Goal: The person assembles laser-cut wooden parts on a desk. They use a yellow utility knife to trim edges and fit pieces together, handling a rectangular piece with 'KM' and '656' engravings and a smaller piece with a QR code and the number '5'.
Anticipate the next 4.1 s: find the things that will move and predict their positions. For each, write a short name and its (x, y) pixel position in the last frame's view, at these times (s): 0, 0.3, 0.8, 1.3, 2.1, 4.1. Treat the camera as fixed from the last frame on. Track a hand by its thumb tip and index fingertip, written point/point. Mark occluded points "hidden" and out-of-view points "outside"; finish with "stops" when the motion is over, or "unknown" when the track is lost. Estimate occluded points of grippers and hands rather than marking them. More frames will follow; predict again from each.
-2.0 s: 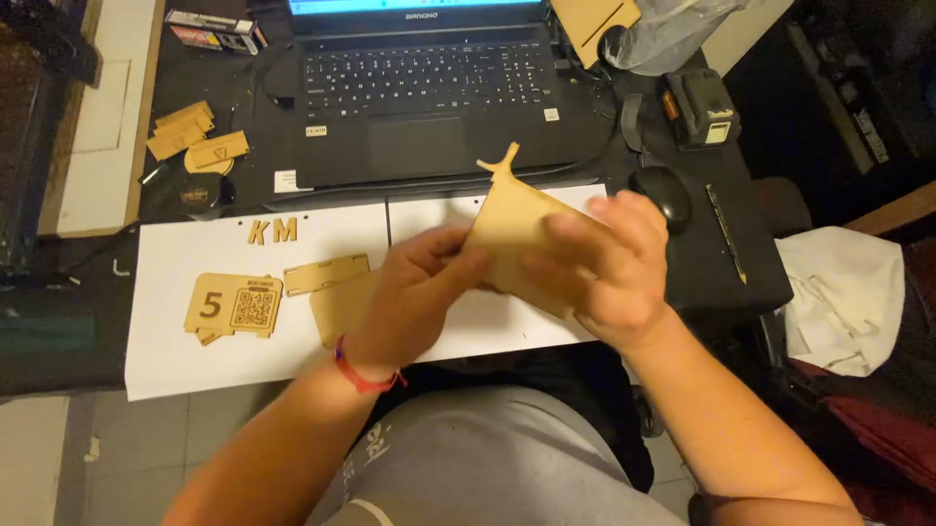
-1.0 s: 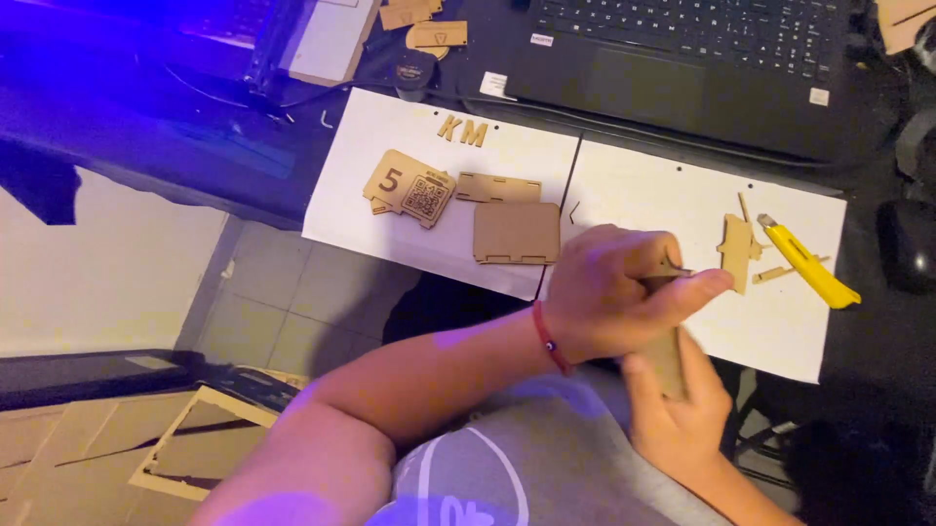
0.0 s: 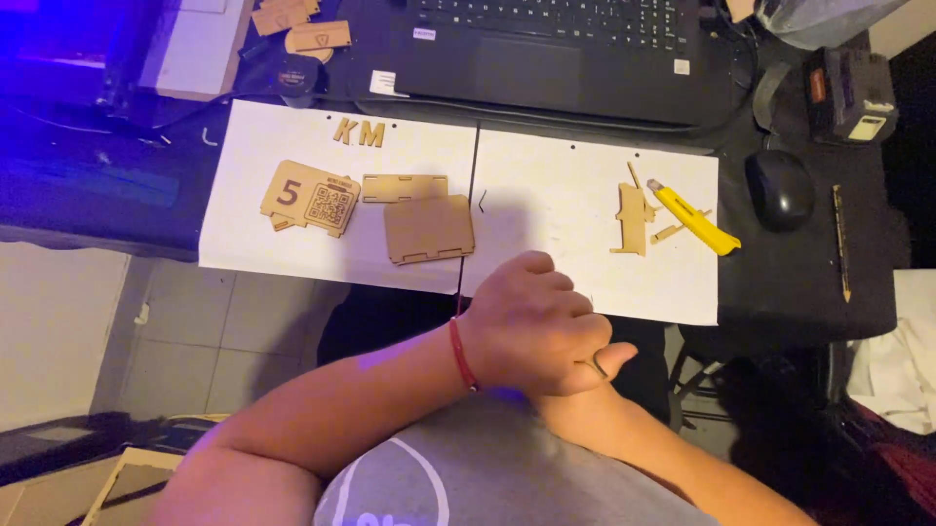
plain wooden offcut panel with corner prongs: (600, 371) (575, 383) (584, 370) (779, 298) outside outside
left hand: (628, 342)/(572, 344) (587, 352)/(553, 363) (601, 353)/(568, 349) (428, 285)/(445, 198) (411, 274)/(420, 206) (429, 278)/(424, 210)
right hand: (532, 377)/(533, 347) (559, 354)/(563, 335) (534, 337)/(539, 331) (785, 333)/(782, 290) outside outside

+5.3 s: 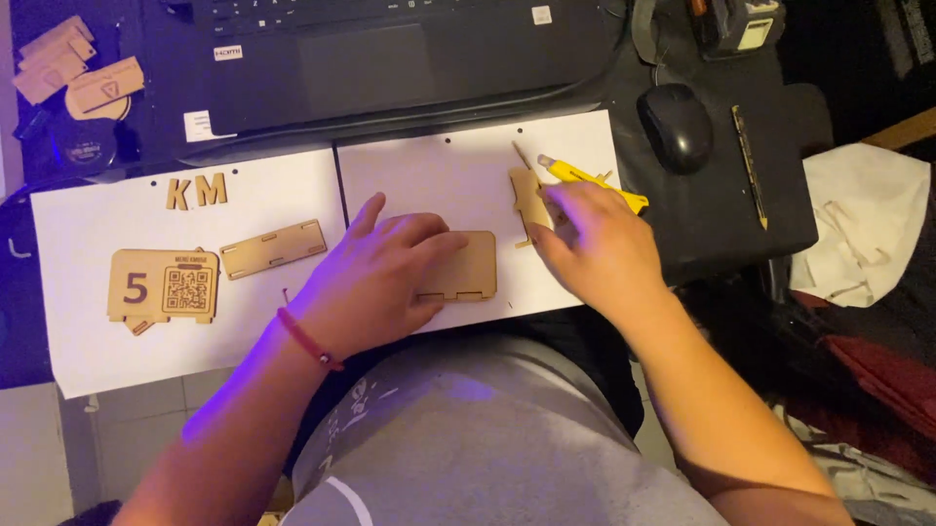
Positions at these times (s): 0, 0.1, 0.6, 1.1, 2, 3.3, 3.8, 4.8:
wooden plaque engraved KM 656: (455, 266) (456, 268) (434, 271) (451, 259) (488, 292) (483, 272) (495, 266) (457, 259)
yellow utility knife: (589, 180) (589, 180) (589, 180) (589, 180) (589, 180) (589, 180) (589, 180) (579, 163)
thin notched wooden strip: hidden hidden hidden hidden (429, 317) (422, 276) (381, 231) hidden
small irregular wooden scrap: (529, 203) (526, 204) (485, 214) (468, 211) (468, 211) (468, 211) (468, 211) hidden
left hand: (436, 307)/(462, 240) (441, 309)/(458, 241) (418, 311)/(424, 229) (411, 292)/(414, 235) (460, 304)/(459, 298) (445, 287)/(438, 274) (389, 243)/(384, 215) (458, 275)/(474, 251)
right hand: (536, 231)/(545, 196) (534, 236)/(533, 202) (505, 246)/(490, 233) (485, 250)/(479, 234) (475, 280)/(471, 249) (477, 260)/(488, 230) (495, 245)/(492, 213) (570, 188)/(578, 155)

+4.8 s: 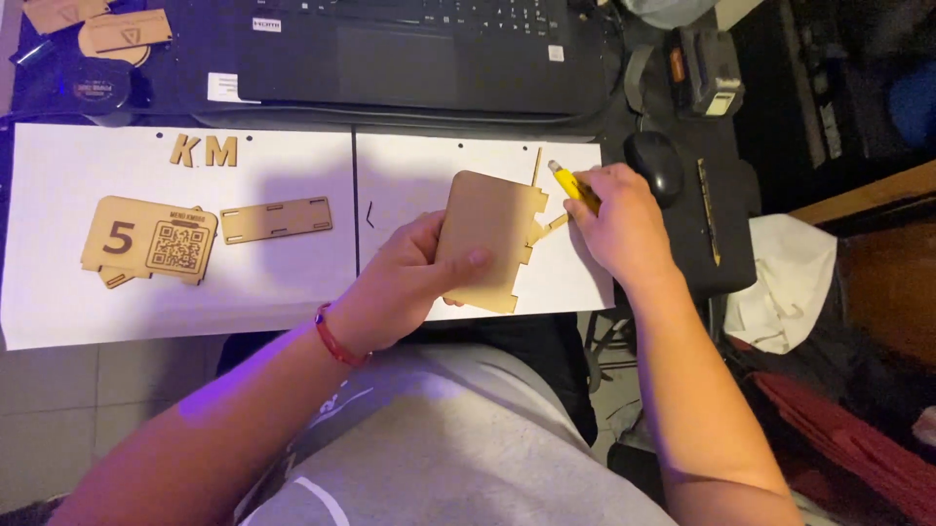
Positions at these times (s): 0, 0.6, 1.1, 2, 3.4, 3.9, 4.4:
wooden plaque engraved KM 656: (488, 241) (487, 213) (497, 203) (523, 225) (526, 227) (522, 221) (527, 232)
yellow utility knife: (575, 188) (603, 232) (611, 282) (582, 280) (574, 269) (564, 290) (555, 311)
left hand: (493, 253)/(500, 239) (489, 211)/(500, 203) (485, 203)/(501, 193) (510, 233)/(529, 226) (518, 244)/(525, 240) (519, 241)/(524, 237) (517, 241)/(519, 250)
right hand: (568, 207)/(578, 180) (609, 230)/(594, 183) (614, 304)/(617, 235) (562, 324)/(557, 259) (579, 270)/(562, 255) (569, 283)/(554, 286) (561, 306)/(539, 296)

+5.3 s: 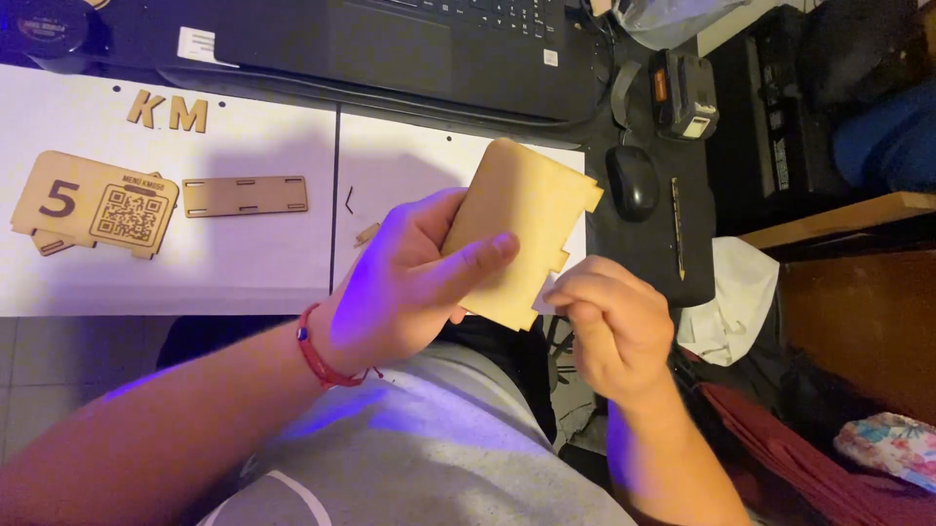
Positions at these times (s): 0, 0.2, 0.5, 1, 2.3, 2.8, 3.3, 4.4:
wooden plaque engraved KM 656: (518, 234) (521, 236) (526, 259) (521, 262) (531, 262) (534, 267) (526, 263) (521, 258)
yellow utility knife: (547, 300) (561, 282) (575, 275) (586, 246) (595, 241) (597, 248) (592, 241) (578, 232)
left hand: (514, 244)/(501, 255) (518, 248)/(492, 263) (517, 265)/(510, 269) (520, 273)/(524, 271) (528, 276)/(512, 285) (527, 281)/(521, 281) (520, 278)/(504, 287) (517, 274)/(510, 274)
right hand: (579, 302)/(548, 295) (577, 291)/(549, 286) (585, 284)/(564, 280) (595, 255)/(585, 272) (598, 249)/(582, 226) (601, 254)/(582, 249) (598, 242)/(591, 218) (588, 234)/(570, 211)

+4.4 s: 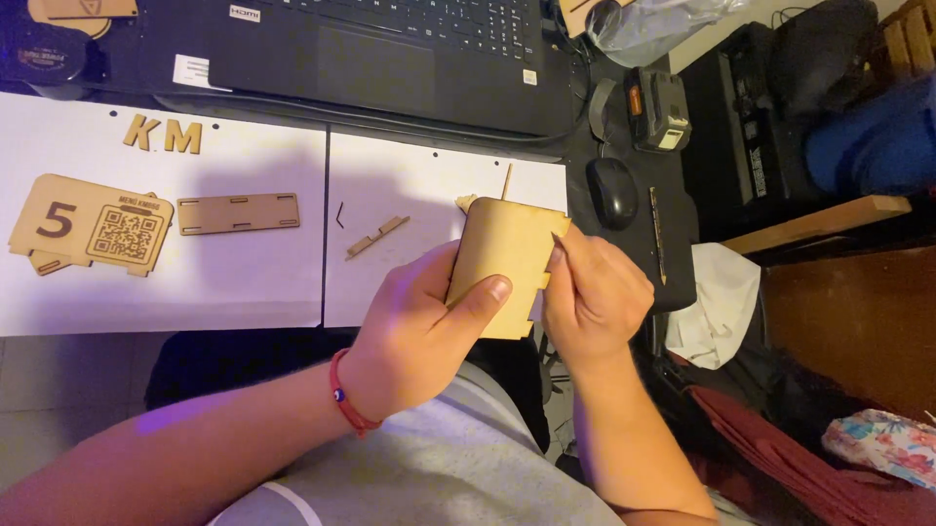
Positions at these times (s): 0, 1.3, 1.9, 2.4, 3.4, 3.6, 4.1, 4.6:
wooden plaque engraved KM 656: (506, 267) (544, 294) (538, 231) (549, 233) (573, 238) (578, 237) (631, 216) (597, 162)
yellow utility knife: (559, 243) (583, 321) (580, 331) (588, 330) (602, 338) (606, 337) (640, 334) (609, 311)
left hand: (502, 283)/(497, 284) (532, 354)/(535, 293) (505, 216)/(492, 241) (494, 198)/(498, 236) (516, 196)/(511, 241) (521, 191)/(508, 246) (580, 255)/(594, 219) (543, 215)/(550, 132)
right hand: (568, 243)/(551, 223) (613, 254)/(589, 272) (602, 243)/(566, 261) (588, 257)/(587, 290) (611, 269)/(610, 311) (611, 273)/(610, 317) (673, 274)/(663, 316) (636, 227)/(629, 277)

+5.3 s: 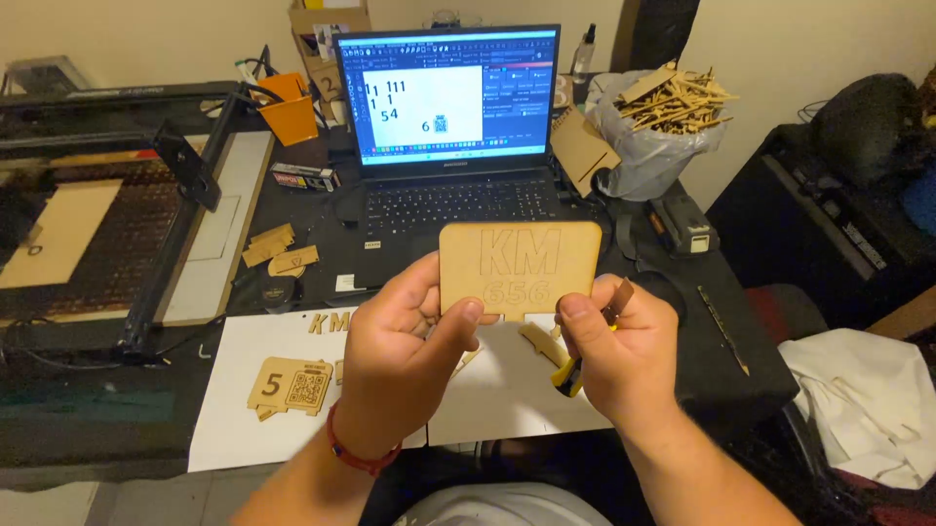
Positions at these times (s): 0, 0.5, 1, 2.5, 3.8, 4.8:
wooden plaque engraved KM 656: (518, 269) (517, 268) (515, 271) (515, 276) (516, 291) (519, 295)
yellow utility knife: (575, 365) (576, 364) (569, 367) (570, 369) (577, 379) (576, 384)
left hand: (470, 302)/(490, 269) (470, 301)/(490, 260) (460, 308)/(483, 260) (465, 312)/(485, 267) (468, 326)/(478, 297) (468, 330)/(478, 307)
right hand: (568, 299)/(582, 336) (565, 298)/(579, 334) (564, 300)/(575, 334) (564, 306)/(581, 339) (569, 320)/(590, 361) (570, 324)/(588, 364)

